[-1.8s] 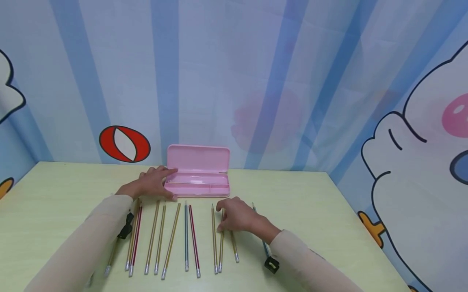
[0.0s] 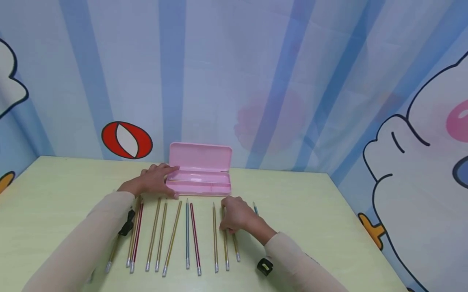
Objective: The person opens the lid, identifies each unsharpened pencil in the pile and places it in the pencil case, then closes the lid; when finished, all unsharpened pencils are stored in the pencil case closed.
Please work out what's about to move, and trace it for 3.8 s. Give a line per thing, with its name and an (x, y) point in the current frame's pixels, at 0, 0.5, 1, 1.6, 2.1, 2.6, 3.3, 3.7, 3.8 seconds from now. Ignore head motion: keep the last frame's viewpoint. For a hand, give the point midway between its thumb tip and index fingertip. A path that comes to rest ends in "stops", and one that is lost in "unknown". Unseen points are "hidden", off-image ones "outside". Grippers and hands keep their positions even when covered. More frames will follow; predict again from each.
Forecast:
gold unsharpened pencil: (225, 237) (224, 237) (223, 235) (222, 236) (224, 234) (224, 227) (223, 217) stops

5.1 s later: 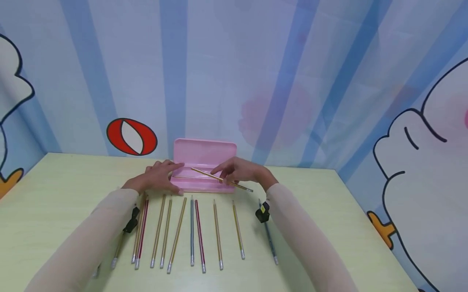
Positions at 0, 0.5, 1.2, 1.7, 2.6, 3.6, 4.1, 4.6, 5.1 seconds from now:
gold unsharpened pencil: (222, 179) (215, 175) (204, 174) stops
right hand: (218, 175) (213, 171) (204, 172) (201, 173) (200, 168) (199, 194) (198, 210) (198, 211) (201, 209)

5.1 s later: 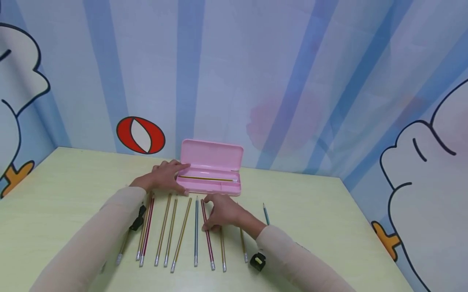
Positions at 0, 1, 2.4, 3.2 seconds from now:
red unsharpened pencil: (208, 234) (208, 232) (217, 215) (224, 191)
right hand: (205, 210) (206, 211) (209, 198) (216, 182)

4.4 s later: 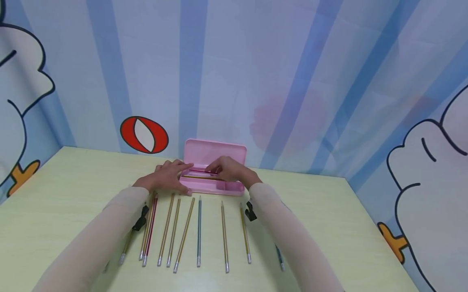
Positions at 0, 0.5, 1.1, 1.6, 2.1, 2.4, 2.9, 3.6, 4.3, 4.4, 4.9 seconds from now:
right hand: (210, 172) (208, 173) (207, 172) (205, 169) (200, 172) (196, 182) (190, 201) (186, 215) (186, 218) stops

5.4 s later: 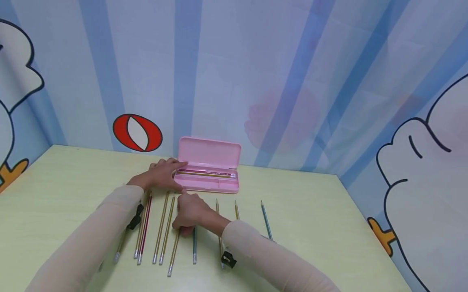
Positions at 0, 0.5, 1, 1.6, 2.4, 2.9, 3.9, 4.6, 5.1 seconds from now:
gold unsharpened pencil: (177, 238) (182, 233) (181, 230) (182, 229) (194, 217) (210, 195) (210, 175) (205, 174) (204, 174)
right hand: (183, 217) (179, 202) (180, 212) (181, 210) (191, 200) (203, 186) (213, 175) (202, 171) (199, 172)

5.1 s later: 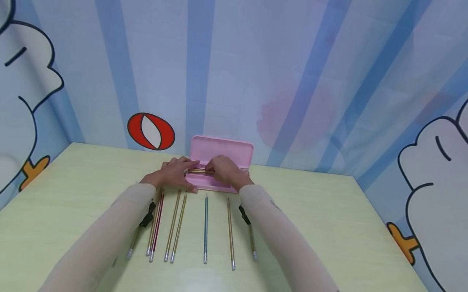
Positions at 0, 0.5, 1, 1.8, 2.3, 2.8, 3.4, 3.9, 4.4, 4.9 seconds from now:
left hand: (201, 173) (202, 173) (201, 173) (201, 173) (201, 173) (200, 173) (187, 168) (164, 182) (138, 195) (135, 206)
right hand: (211, 171) (215, 163) (237, 170) (240, 176) stops

